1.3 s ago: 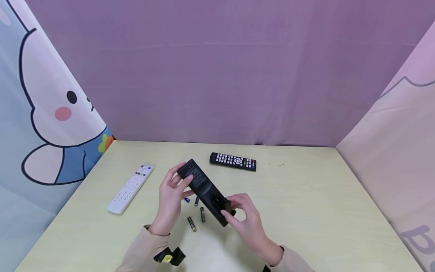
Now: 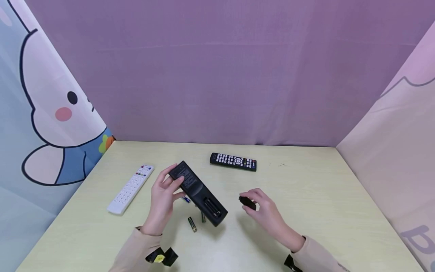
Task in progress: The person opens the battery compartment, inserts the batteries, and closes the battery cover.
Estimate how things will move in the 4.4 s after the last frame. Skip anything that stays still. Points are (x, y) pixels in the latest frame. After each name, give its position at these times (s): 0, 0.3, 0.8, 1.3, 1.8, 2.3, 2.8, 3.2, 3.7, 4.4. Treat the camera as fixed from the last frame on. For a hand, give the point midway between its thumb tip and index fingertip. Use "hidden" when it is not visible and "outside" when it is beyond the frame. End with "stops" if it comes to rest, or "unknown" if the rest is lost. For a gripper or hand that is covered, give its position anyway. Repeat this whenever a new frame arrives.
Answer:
black remote with battery compartment: (198, 193) (196, 194) (193, 195) (190, 196) (190, 196) (188, 193) (186, 189) (181, 189) (170, 193) (156, 194)
black battery cover: (247, 202) (252, 203) (256, 206) (257, 209) (258, 210) (258, 211) (257, 211) (257, 211) (259, 212) (262, 214)
left hand: (177, 172) (175, 172) (172, 174) (169, 175) (167, 175) (166, 174) (162, 171) (157, 171) (146, 174) (131, 177)
right hand: (241, 202) (245, 203) (250, 207) (253, 211) (254, 213) (254, 214) (253, 214) (250, 211) (238, 207) (215, 208)

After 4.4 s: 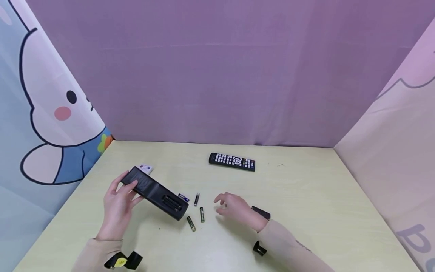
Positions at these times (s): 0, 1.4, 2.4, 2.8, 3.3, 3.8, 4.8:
black remote with battery compartment: (155, 193) (151, 194) (154, 194) (157, 194) (160, 193) (164, 193) (171, 191)
black and green battery: (202, 215) (205, 213) (203, 204) (203, 203) (202, 201) (199, 201) (192, 201)
left hand: (131, 176) (126, 177) (129, 177) (133, 177) (136, 176) (140, 177) (147, 176)
right hand: (214, 208) (199, 213) (198, 201) (198, 199) (198, 198) (197, 200) (194, 204)

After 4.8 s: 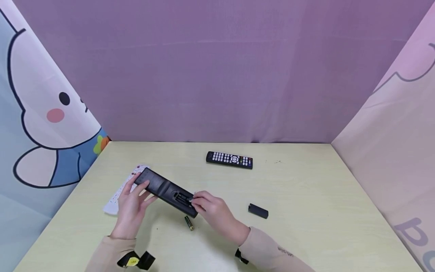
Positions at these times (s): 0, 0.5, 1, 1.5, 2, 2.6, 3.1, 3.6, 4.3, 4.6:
black remote with battery compartment: (168, 192) (170, 192) (172, 194) (175, 196) (176, 197) (177, 198) (179, 197) (180, 197) (173, 197) (169, 197)
black and green battery: (188, 201) (189, 201) (195, 207) (193, 209) (193, 210) (193, 209) (193, 205) (194, 205) (190, 206) (187, 207)
left hand: (142, 177) (144, 176) (147, 177) (150, 177) (153, 177) (153, 178) (155, 177) (157, 178) (150, 178) (145, 180)
right hand: (191, 204) (192, 207) (199, 209) (198, 212) (193, 214) (194, 211) (195, 209) (195, 209) (196, 204) (197, 203)

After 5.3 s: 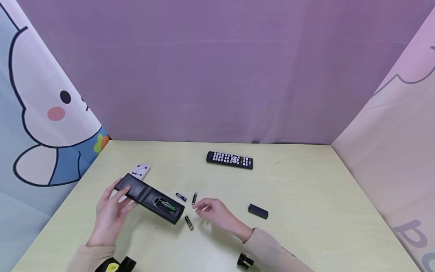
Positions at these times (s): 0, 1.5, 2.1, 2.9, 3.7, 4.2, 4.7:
black remote with battery compartment: (150, 199) (136, 199) (139, 199) (143, 198) (150, 197) (157, 198) (164, 197)
black and green battery: (168, 206) (156, 204) (158, 204) (162, 204) (169, 203) (175, 204) (181, 204)
black and green battery: (189, 223) (189, 223) (190, 221) (192, 211) (199, 199) stops
left hand: (123, 182) (107, 187) (111, 187) (115, 186) (123, 183) (130, 182) (139, 180)
right hand: (193, 211) (184, 223) (187, 223) (188, 213) (195, 201) stops

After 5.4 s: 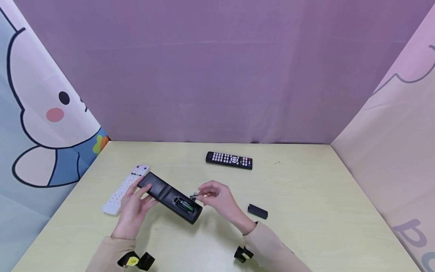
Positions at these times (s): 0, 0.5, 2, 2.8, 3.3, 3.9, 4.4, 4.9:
black remote with battery compartment: (170, 197) (172, 198) (180, 199) stops
black and green battery: (186, 205) (188, 206) (198, 209) (200, 206) (199, 208) (201, 209) hidden hidden
black and green battery: (198, 196) (199, 194) (194, 206) (195, 206) (195, 208) (196, 209) (197, 210) (194, 206)
left hand: (144, 181) (147, 181) (157, 181) stops
right hand: (197, 195) (198, 192) (190, 201) (189, 208) (190, 216) stops

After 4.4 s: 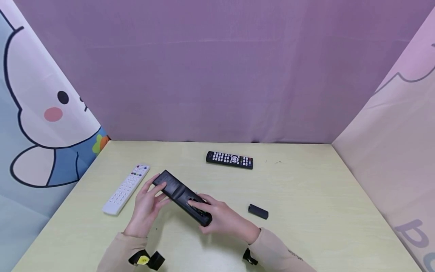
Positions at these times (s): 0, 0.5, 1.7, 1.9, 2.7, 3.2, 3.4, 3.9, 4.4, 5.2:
black battery cover: (258, 212) (258, 212) (258, 212) (258, 212) (258, 212) (258, 212) (258, 212) (256, 209) (257, 207) (256, 202)
right hand: (193, 216) (193, 217) (205, 211) (213, 207) (243, 199) (251, 205) (252, 207) (252, 210) (252, 210) (249, 205)

